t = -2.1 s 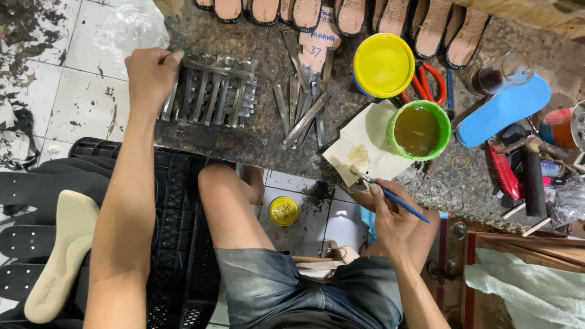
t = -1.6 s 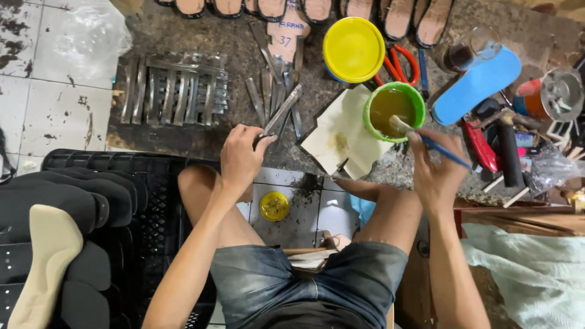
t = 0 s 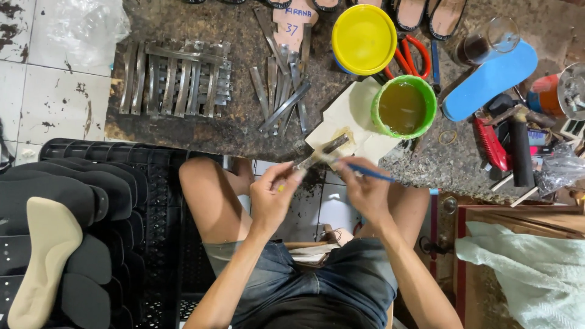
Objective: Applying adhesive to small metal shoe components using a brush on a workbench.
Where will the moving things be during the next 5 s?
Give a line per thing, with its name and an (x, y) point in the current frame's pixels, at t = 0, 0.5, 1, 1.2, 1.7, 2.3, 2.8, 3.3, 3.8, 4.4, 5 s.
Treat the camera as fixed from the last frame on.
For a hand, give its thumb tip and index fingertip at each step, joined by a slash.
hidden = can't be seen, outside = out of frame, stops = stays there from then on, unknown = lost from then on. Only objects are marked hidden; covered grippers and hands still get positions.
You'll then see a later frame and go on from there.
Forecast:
blue-handled glue brush: (356, 168) (359, 161) (360, 160) (372, 150) (380, 165) (376, 176) (429, 174) (456, 155) (378, 155) (351, 175) (344, 176)
curved metal shank strip: (320, 153) (315, 148) (314, 147) (313, 149) (292, 151) (185, 74) stops
curved metal shank strip: (284, 107) (284, 107) (284, 107) (284, 107) (284, 107) (284, 107) (285, 108) (323, 157) (316, 161) (319, 157) (314, 149)
left hand: (300, 174)/(294, 164) (292, 165)/(293, 165) (296, 165)/(291, 163) (289, 164)/(287, 164) (251, 157)/(250, 154) (145, 64)/(147, 70) (276, 133)/(266, 125) (309, 169)/(305, 169) (298, 175)/(295, 168) (300, 177)/(294, 166) (289, 167)/(289, 167)
right hand: (334, 164)/(334, 162) (343, 156)/(346, 151) (340, 155)/(342, 153) (357, 144)/(360, 140) (361, 153)/(365, 149) (357, 169)/(359, 164) (402, 158)/(406, 157) (437, 141)/(435, 143) (363, 146)/(364, 146) (331, 174)/(331, 171) (326, 170)/(325, 166)

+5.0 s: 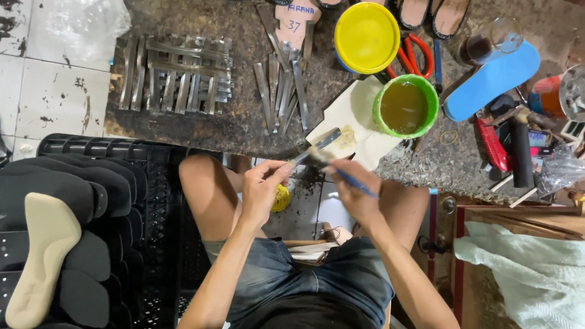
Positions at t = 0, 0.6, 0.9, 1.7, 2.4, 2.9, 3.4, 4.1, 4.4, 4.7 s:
blue-handled glue brush: (346, 175) (378, 159) (387, 165) (388, 172) (387, 180) (451, 154) (456, 169) (351, 182) (363, 170) (388, 154)
curved metal shank strip: (315, 148) (313, 153) (312, 158) (260, 130) (192, 83) stops
curved metal shank strip: (300, 94) (300, 94) (300, 94) (300, 94) (300, 94) (305, 93) (332, 156) (327, 156) (328, 156) (326, 150)
left hand: (291, 166)/(290, 166) (289, 172)/(289, 171) (281, 172)/(280, 172) (224, 143)/(224, 137) (157, 71)/(155, 74) (313, 121)/(301, 119) (318, 167)/(313, 165) (287, 163)/(297, 163) (310, 179)/(301, 168) (298, 167)/(297, 167)
right hand: (327, 170)/(326, 166) (362, 150)/(364, 146) (371, 154)/(370, 150) (371, 156)/(372, 156) (368, 168)/(370, 167) (431, 140)/(437, 140) (439, 153)/(437, 155) (333, 174)/(332, 173) (343, 165)/(342, 163) (376, 144)/(377, 143)

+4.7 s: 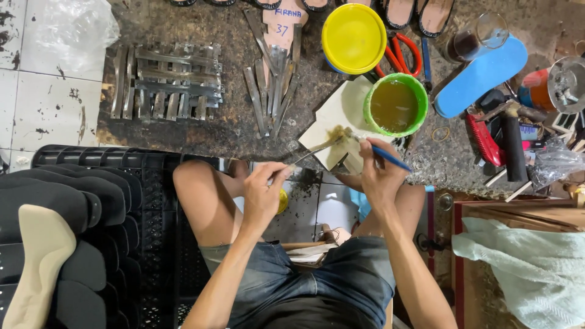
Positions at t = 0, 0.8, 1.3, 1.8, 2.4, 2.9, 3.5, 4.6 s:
blue-handled glue brush: (377, 151) (344, 169) (350, 172) (370, 181) (384, 189) (440, 186) (457, 140) (376, 145)
curved metal shank strip: (315, 150) (317, 150) (314, 148) (297, 154) (177, 105) stops
curved metal shank strip: hidden hidden hidden hidden hidden hidden (268, 44) (320, 157)
left hand: (288, 168)/(288, 168) (288, 163)/(294, 172) (291, 164)/(290, 165) (265, 167)/(264, 165) (140, 98)/(135, 99) (287, 95)/(271, 93) (267, 66)/(263, 73) (303, 172)/(299, 164)
right hand: (364, 141)/(366, 141) (325, 164)/(324, 162) (334, 166)/(335, 162) (355, 169)/(357, 163) (367, 175)/(371, 171) (426, 168)/(428, 161) (441, 130)/(446, 127) (360, 138)/(361, 136)

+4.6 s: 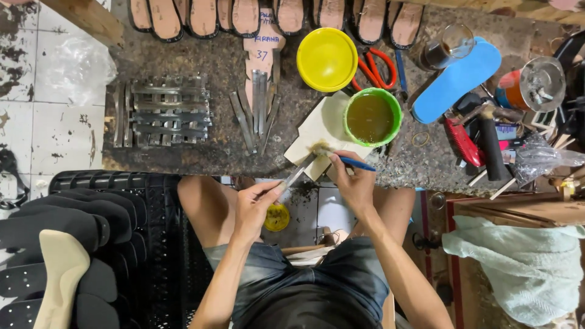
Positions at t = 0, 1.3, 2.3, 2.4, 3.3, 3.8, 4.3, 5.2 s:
blue-handled glue brush: (346, 160) (335, 162) (322, 185) (330, 177) (349, 180) (345, 188) (357, 186) (417, 160)
curved metal shank strip: (297, 173) (294, 167) (296, 165) (296, 166) (265, 165) (135, 114) (140, 114) (140, 114)
left hand: (281, 188)/(279, 180) (271, 182)/(271, 181) (272, 182)/(272, 182) (270, 181)/(271, 182) (237, 187)/(237, 185) (127, 149)/(128, 152) (189, 156)/(184, 157) (279, 184)/(279, 182)
right hand: (331, 154)/(332, 152) (325, 157)/(323, 154) (308, 181)/(307, 178) (315, 174)/(316, 172) (335, 170)/(336, 167) (326, 180)/(328, 178) (338, 177)/(341, 175) (402, 148)/(402, 151)

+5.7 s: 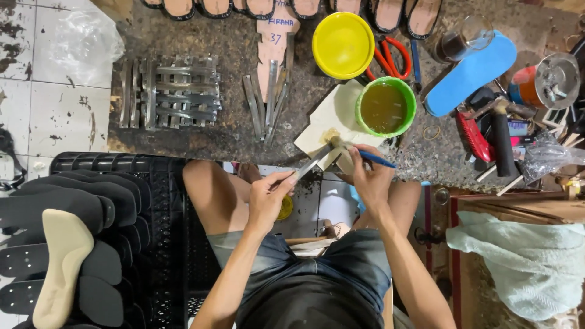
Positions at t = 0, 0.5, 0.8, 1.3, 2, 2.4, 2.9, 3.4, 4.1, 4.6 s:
blue-handled glue brush: (364, 154) (331, 188) (358, 158) (338, 173) (340, 175) (354, 164) (370, 163) (364, 172) (420, 137) (425, 163)
curved metal shank strip: (312, 163) (315, 158) (314, 161) (313, 154) (316, 155) (312, 159) (246, 142) (161, 97) stops
curved metal shank strip: (271, 94) (271, 94) (271, 94) (271, 94) (271, 94) (271, 94) (271, 94) (271, 94) (274, 94) (315, 160)
left hand: (295, 178)/(292, 171) (279, 169)/(287, 165) (299, 181)/(295, 173) (288, 170)/(288, 171) (293, 168)/(295, 174) (293, 173)/(293, 174) (230, 157)/(228, 156) (155, 130)/(156, 133) (277, 121)/(270, 128) (302, 178)/(297, 178)
right hand: (349, 146)/(351, 147) (316, 185)/(314, 182) (339, 154)/(339, 154) (319, 167)/(319, 164) (320, 172)/(322, 168) (338, 158)/(337, 155) (357, 152)/(359, 150) (348, 163)/(349, 159) (405, 128)/(410, 124) (410, 151)/(409, 154)

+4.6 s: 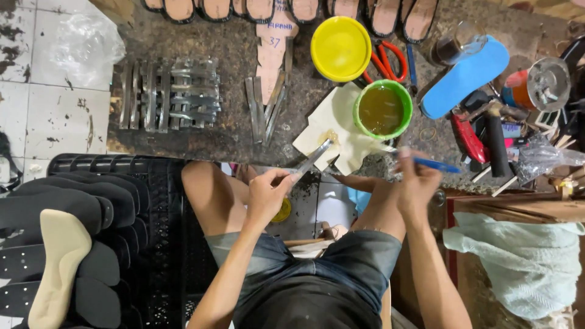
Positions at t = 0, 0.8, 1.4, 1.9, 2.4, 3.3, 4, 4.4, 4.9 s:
blue-handled glue brush: (419, 161) (325, 180) (339, 156) (337, 159) (337, 165) (345, 185) (391, 177) (416, 164) (415, 137)
curved metal shank strip: (311, 160) (307, 157) (299, 152) (302, 153) (301, 150) (187, 106) (174, 102) stops
curved metal shank strip: hidden (271, 114) (271, 114) (271, 114) (271, 114) (271, 114) (271, 114) (268, 109) (263, 101)
left hand: (298, 178)/(293, 178) (273, 171)/(280, 165) (275, 167)/(277, 168) (283, 169)/(283, 171) (278, 166)/(279, 168) (177, 140)/(176, 141) (256, 133)/(250, 132) (293, 95)/(279, 91) (273, 86)/(271, 90)
right hand: (404, 149)/(403, 152) (309, 177)/(309, 175) (328, 151)/(325, 147) (319, 158)/(319, 154) (331, 156)/(325, 148) (333, 174)/(333, 168) (376, 166)/(375, 162) (400, 150)/(403, 146) (399, 126)/(402, 122)

